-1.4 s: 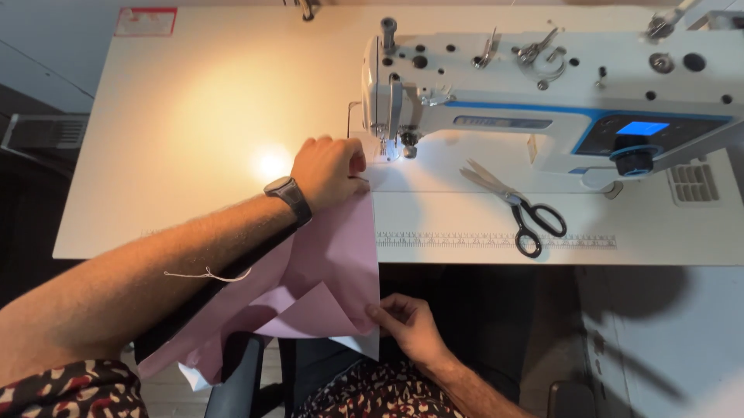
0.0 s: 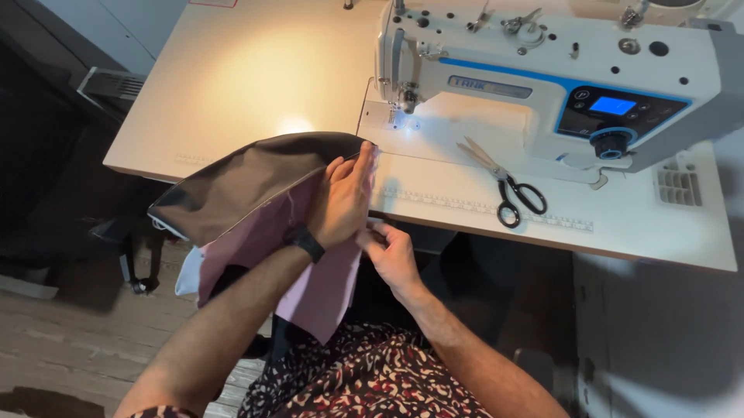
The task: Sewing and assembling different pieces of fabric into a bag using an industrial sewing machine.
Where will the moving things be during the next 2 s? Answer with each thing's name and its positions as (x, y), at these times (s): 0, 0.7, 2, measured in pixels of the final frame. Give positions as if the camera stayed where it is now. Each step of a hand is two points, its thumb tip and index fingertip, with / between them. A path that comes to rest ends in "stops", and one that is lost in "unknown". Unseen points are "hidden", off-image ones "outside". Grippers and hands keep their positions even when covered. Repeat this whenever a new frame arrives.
pink and black fabric bag: (277, 221) (265, 201) (253, 186)
left hand: (363, 184)/(364, 141) (368, 141)/(372, 134) (372, 148)/(375, 134)
right hand: (359, 236)/(357, 226) (363, 233)/(359, 237) (438, 136)/(441, 134)

